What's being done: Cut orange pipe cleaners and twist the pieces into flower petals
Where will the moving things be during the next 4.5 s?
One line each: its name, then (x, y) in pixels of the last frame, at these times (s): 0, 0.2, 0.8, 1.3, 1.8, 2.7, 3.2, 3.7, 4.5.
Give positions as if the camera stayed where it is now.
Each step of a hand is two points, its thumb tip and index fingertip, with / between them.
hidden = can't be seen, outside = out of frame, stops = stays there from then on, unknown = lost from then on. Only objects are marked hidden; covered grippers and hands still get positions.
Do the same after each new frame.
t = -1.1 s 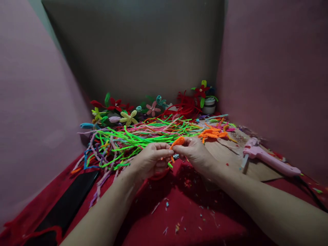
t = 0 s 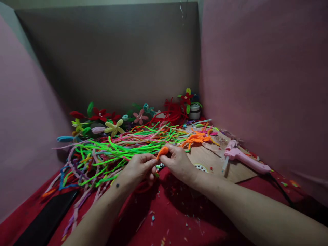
orange pipe cleaner petal: (163, 152) (164, 150) (152, 135) (188, 142) (188, 142) hidden hidden hidden hidden
left hand: (163, 161)/(157, 166) (163, 159)/(157, 168) (152, 143)/(151, 148) (177, 140)/(176, 142) (126, 128)/(126, 128) (139, 156)/(143, 148) (139, 157)/(142, 150) (141, 157)/(141, 151) (146, 154)/(148, 138)
right hand: (161, 158)/(159, 159) (158, 155)/(160, 161) (161, 159)/(159, 164) (148, 192)/(143, 194) (148, 192)/(151, 202) (152, 168)/(155, 178) (151, 136)/(146, 137) (145, 143)/(146, 145) (155, 137)/(155, 136)

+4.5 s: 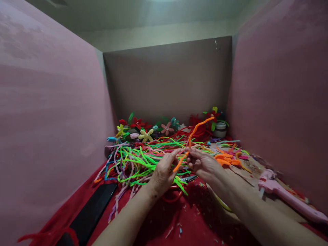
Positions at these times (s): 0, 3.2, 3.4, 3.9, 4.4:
long orange pipe cleaner: (191, 138) (191, 178) (197, 169) (169, 160) (168, 168)
left hand: (179, 165)/(182, 151) (203, 210)/(208, 201) (191, 175)/(194, 178) (165, 151)/(167, 153) (154, 146)/(152, 147)
right hand: (188, 150)/(188, 149) (159, 136)/(158, 131) (188, 134)/(185, 132) (180, 172)/(175, 170) (176, 175)/(179, 185)

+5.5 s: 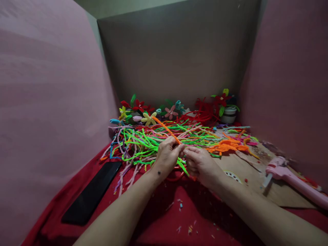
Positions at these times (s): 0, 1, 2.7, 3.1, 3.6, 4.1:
long orange pipe cleaner: (175, 139) (181, 148) (194, 128) (188, 131) stops
red and yellow handled scissors: (178, 172) (178, 172) (180, 169) (177, 145) stops
left hand: (185, 145)/(182, 151) (180, 140)/(179, 144) (181, 175)/(186, 170) (176, 151)/(180, 144) (174, 152)/(181, 142) (172, 152)/(179, 142)
right hand: (183, 150)/(184, 155) (183, 154)/(184, 154) (200, 136)/(200, 137) (198, 138)/(199, 139) (201, 138)/(199, 140) (201, 138)/(198, 138)

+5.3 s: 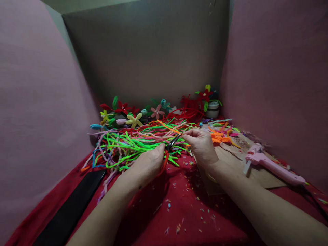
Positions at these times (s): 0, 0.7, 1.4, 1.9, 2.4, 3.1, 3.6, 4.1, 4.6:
long orange pipe cleaner: (174, 131) (171, 128) (178, 136) (174, 137) (172, 137) (173, 138) (173, 136) (174, 132) (176, 131)
red and yellow handled scissors: (169, 149) (163, 162) (161, 148) (159, 149) (158, 151) (162, 153) (163, 152) (166, 152) (168, 153)
left hand: (163, 156)/(166, 152) (164, 169)/(166, 167) (156, 154)/(157, 152) (156, 155)/(156, 154) (156, 154)/(156, 156) (159, 157)/(157, 161) (157, 158)/(158, 159) (160, 159)/(161, 159) (171, 160)/(169, 163)
right hand: (183, 136)/(183, 137) (183, 133)/(184, 134) (184, 139)/(181, 140) (182, 139)/(181, 143) (181, 138)/(180, 144) (181, 139)/(181, 145) (182, 137)/(182, 144) (182, 138)/(181, 144) (185, 136)/(182, 140)

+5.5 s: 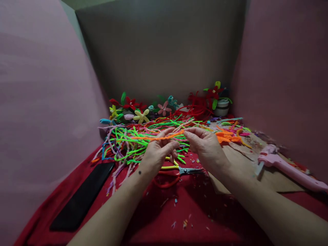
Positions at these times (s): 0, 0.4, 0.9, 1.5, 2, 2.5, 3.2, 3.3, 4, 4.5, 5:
long orange pipe cleaner: (165, 137) (153, 138) (155, 135) (158, 136) (156, 135) (156, 135) (159, 135) (161, 136) (171, 138) (167, 139) (166, 140)
left hand: (178, 143)/(179, 137) (174, 140)/(175, 140) (170, 137)/(169, 147) (170, 136)/(169, 148) (171, 137)/(168, 147) (170, 136)/(168, 147) (162, 131)/(160, 138) (163, 132)/(162, 138) (175, 140)/(170, 150) (171, 138)/(167, 147) (167, 136)/(165, 142)
right hand: (185, 132)/(183, 134) (178, 142)/(176, 146) (174, 146)/(174, 151) (178, 148)/(182, 152) (176, 148)/(182, 153) (173, 149)/(180, 156) (182, 146)/(175, 142) (175, 151)/(168, 150) (176, 148)/(180, 155) (176, 151)/(180, 159) (174, 151)/(171, 155)

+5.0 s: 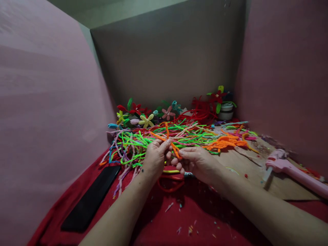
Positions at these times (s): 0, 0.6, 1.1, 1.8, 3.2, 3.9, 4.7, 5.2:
long orange pipe cleaner: (171, 143) (172, 142) (171, 142) (169, 144) (174, 149) (177, 148) (169, 149) (171, 155)
left hand: (172, 139)/(170, 146) (175, 140)/(173, 147) (174, 140)/(171, 143) (165, 136)/(164, 140) (177, 145)/(170, 154) (182, 148)/(179, 153) (179, 156)/(178, 161) (180, 150)/(179, 148)
right hand: (179, 154)/(176, 158) (179, 156)/(180, 156) (178, 153)/(179, 153) (177, 154)/(178, 156) (179, 156)/(177, 158) (181, 155)/(181, 159) (183, 156)/(180, 160) (182, 150)/(183, 154)

